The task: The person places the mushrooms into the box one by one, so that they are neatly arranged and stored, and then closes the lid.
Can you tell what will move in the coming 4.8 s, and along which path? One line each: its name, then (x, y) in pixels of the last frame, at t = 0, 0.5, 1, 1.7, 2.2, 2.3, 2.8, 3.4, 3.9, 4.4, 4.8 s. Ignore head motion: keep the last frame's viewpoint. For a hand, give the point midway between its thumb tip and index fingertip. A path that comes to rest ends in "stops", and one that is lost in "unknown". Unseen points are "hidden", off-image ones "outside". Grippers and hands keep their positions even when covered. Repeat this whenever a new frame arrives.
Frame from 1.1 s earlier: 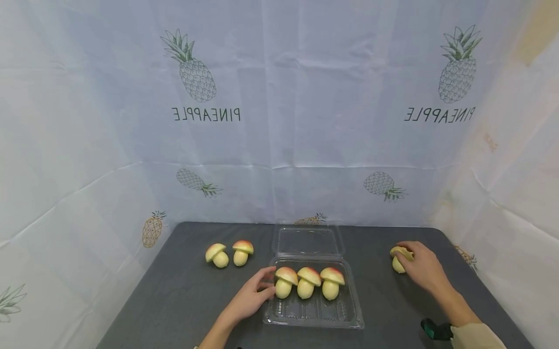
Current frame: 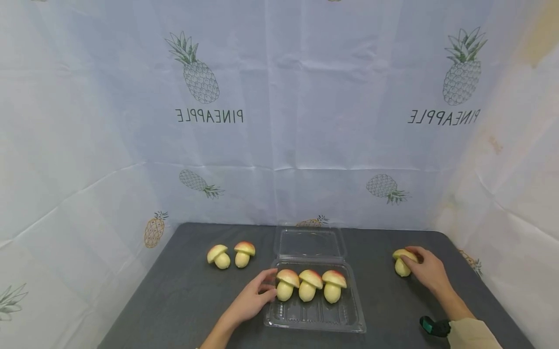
yellow toy mushroom with red-tipped cap: (404, 262) (402, 263) (392, 264) (382, 263) (370, 267) (367, 268) (358, 276) (348, 288) (343, 296) (340, 302) (340, 304)
right hand: (407, 256) (405, 256) (397, 257) (385, 255) (373, 259) (371, 260) (358, 270) (346, 283) (340, 291) (337, 300) (335, 304)

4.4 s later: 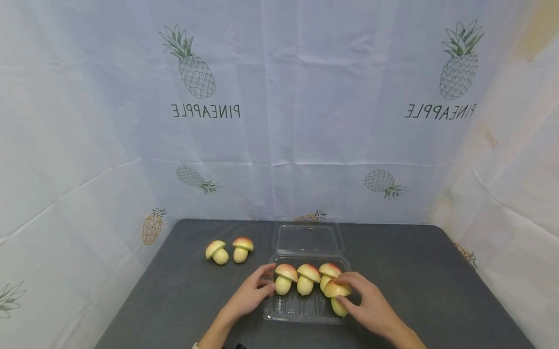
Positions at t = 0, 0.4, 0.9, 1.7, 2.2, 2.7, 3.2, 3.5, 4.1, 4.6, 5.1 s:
left hand: (275, 277) (275, 277) (275, 277) (276, 277) (276, 278) (276, 278) (276, 278) (275, 278) (268, 275) (258, 261) (251, 248)
right hand: (335, 294) (333, 298) (334, 299) (344, 286) (349, 280) stops

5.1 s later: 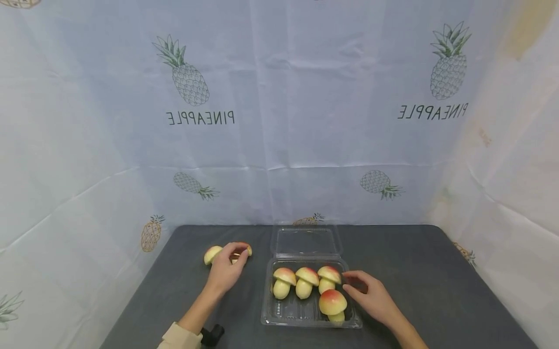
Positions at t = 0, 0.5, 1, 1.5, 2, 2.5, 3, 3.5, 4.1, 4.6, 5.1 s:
yellow toy mushroom with red-tipped cap: (243, 252) (243, 252) (243, 252) (243, 255) (246, 255) (250, 257) (253, 258) (257, 258) (270, 260) (279, 265) (287, 274)
left hand: (248, 252) (242, 242) (243, 241) (247, 248) (251, 250) (254, 251) (256, 252) (260, 252) (273, 253) (282, 258) (290, 268)

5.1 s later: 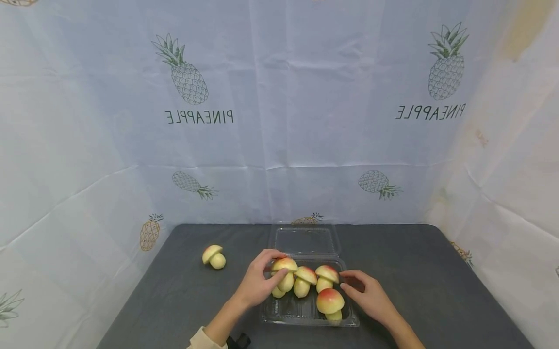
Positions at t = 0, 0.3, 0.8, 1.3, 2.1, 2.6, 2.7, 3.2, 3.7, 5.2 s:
yellow toy mushroom with red-tipped cap: (285, 272) (290, 279) (299, 291) (304, 298) stops
left hand: (288, 267) (293, 272) (302, 286) (310, 295) (313, 301) (311, 300) (311, 300) (310, 298) (304, 292) (258, 275)

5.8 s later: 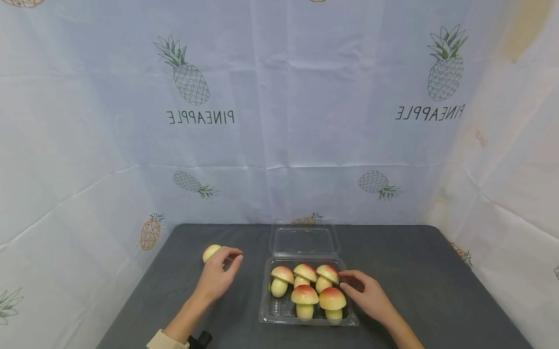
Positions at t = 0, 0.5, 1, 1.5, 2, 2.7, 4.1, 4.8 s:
yellow toy mushroom with red-tipped cap: (211, 254) (211, 254) (211, 254) (211, 254) (215, 256) (216, 255) (238, 254) (254, 257)
left hand: (241, 260) (229, 250) (220, 248) (213, 248) (209, 248) (212, 250) (239, 249) (256, 252)

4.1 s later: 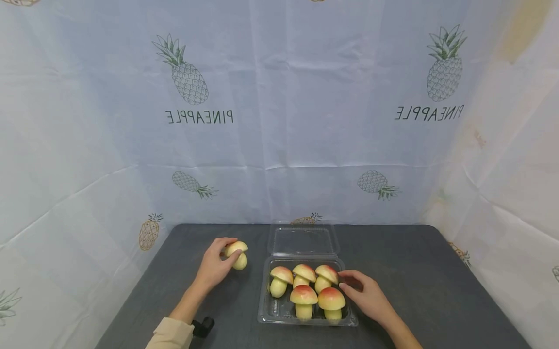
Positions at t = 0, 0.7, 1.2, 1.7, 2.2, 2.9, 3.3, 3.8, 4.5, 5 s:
yellow toy mushroom with red-tipped cap: (238, 254) (253, 257) (262, 262) (270, 273) (276, 284) (281, 295) stops
left hand: (238, 249) (255, 252) (263, 258) (272, 268) (280, 278) (285, 291) (285, 297) (283, 295) (273, 279) (268, 268)
right hand: (339, 282) (339, 282) (339, 282) (339, 282) (339, 282) (339, 282) (339, 282) (340, 282) (343, 276) (347, 269)

